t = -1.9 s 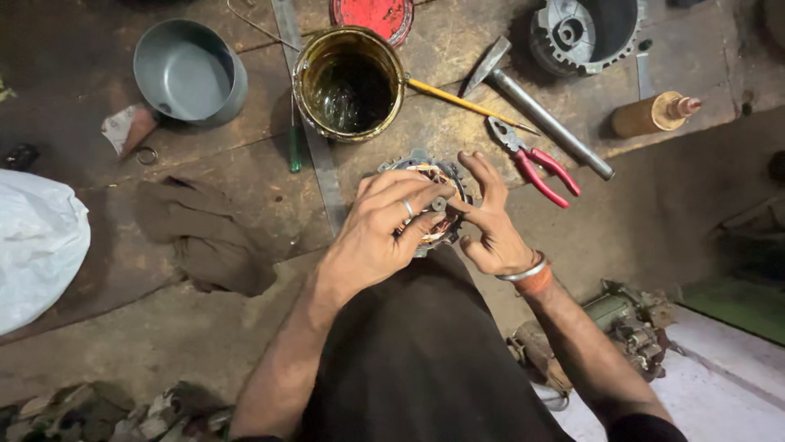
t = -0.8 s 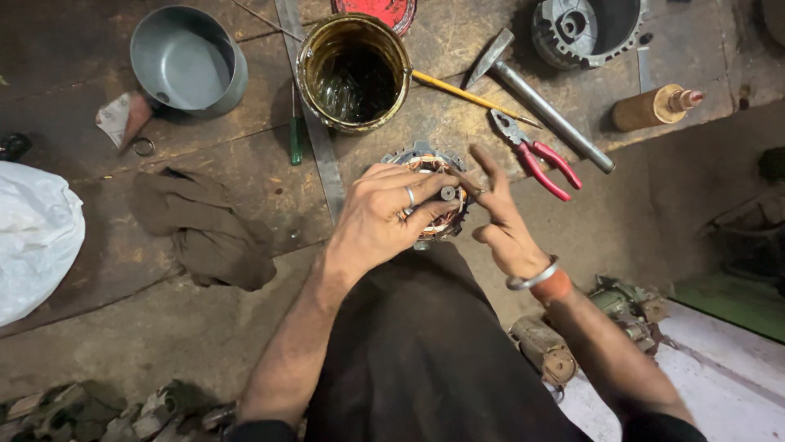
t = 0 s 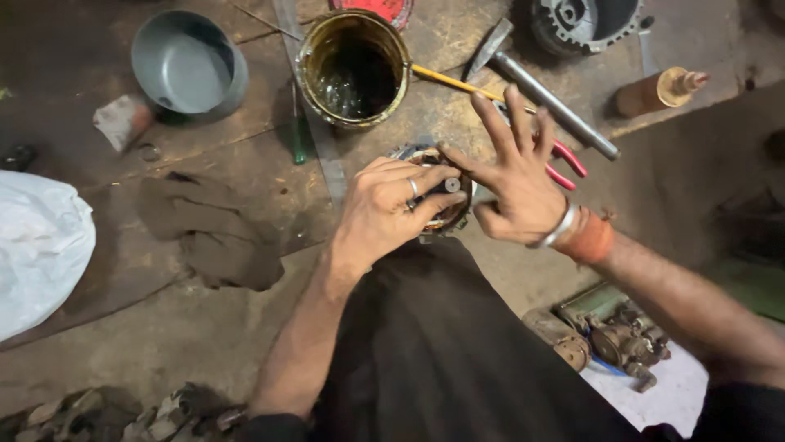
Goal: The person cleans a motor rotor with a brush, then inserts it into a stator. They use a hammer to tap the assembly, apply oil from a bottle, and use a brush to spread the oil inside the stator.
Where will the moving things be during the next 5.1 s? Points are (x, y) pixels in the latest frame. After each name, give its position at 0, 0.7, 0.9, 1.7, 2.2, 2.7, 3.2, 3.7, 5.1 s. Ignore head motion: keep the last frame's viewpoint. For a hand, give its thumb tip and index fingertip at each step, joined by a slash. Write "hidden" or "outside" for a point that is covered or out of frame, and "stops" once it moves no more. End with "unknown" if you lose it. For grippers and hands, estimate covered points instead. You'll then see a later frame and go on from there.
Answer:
open metal grease can: (352, 69) (352, 69) (352, 69) (352, 69) (352, 70) (365, 68) (367, 60) (371, 62) (357, 67)
left hand: (455, 196)/(452, 171) (464, 195)/(450, 168) (462, 201)/(452, 171) (444, 210)/(433, 171) (396, 111)/(319, 66) (395, 122)/(315, 73) (397, 117)/(316, 70) (398, 116)/(317, 72) (456, 194)/(462, 168)
right hand: (491, 203)/(453, 153) (479, 185)/(447, 160) (497, 219)/(457, 160) (507, 147)/(481, 92) (439, 85)/(375, 49) (449, 71)/(382, 63) (469, 94)/(402, 55) (448, 114)/(418, 88) (496, 218)/(460, 182)

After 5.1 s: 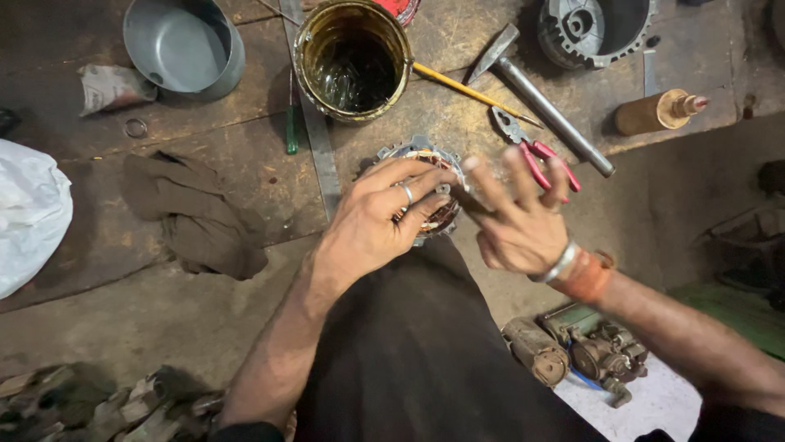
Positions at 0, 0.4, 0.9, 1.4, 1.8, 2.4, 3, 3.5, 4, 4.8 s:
left hand: (442, 199)/(450, 173) (437, 198)/(445, 173) (441, 200)/(447, 176) (442, 201)/(443, 175) (447, 204)/(440, 180) (453, 201)/(448, 174) (454, 206)/(444, 172) (446, 204)/(445, 174) (460, 193)/(430, 184) (450, 202)/(443, 171)
right hand: (482, 225)/(449, 186) (464, 231)/(439, 186) (480, 210)/(453, 156) (453, 216)/(438, 178) (449, 232)/(423, 189) (454, 240)/(428, 202) (466, 239)/(447, 166) (442, 235)/(435, 184) (444, 239)/(426, 176) (462, 213)/(442, 174)

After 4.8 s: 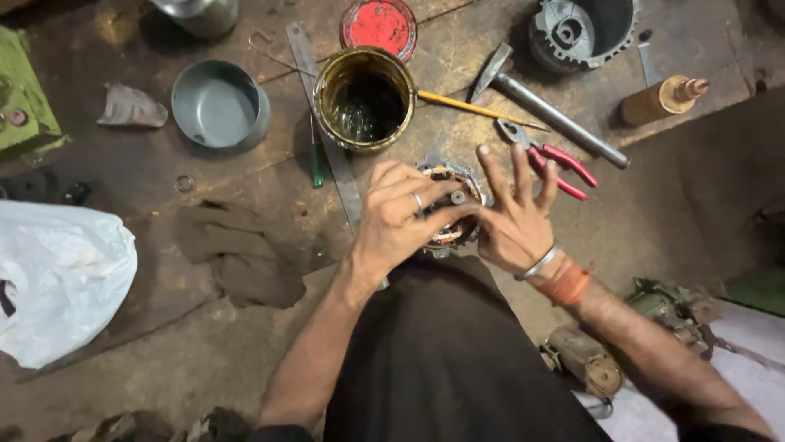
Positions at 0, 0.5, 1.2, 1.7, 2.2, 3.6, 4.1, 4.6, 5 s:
left hand: (466, 210)/(456, 183) (402, 154)/(323, 120) (399, 138)/(332, 108) (397, 135)/(338, 111) (398, 138)/(328, 110) (390, 132)/(333, 109) (387, 135)/(337, 115) (397, 144)/(331, 109) (401, 141)/(334, 109)
right hand: (482, 221)/(457, 187) (439, 157)/(379, 99) (458, 146)/(385, 86) (478, 111)/(408, 97) (455, 142)/(386, 84) (449, 82)/(413, 119) (479, 120)/(430, 115) (440, 135)/(394, 92) (464, 17)/outside

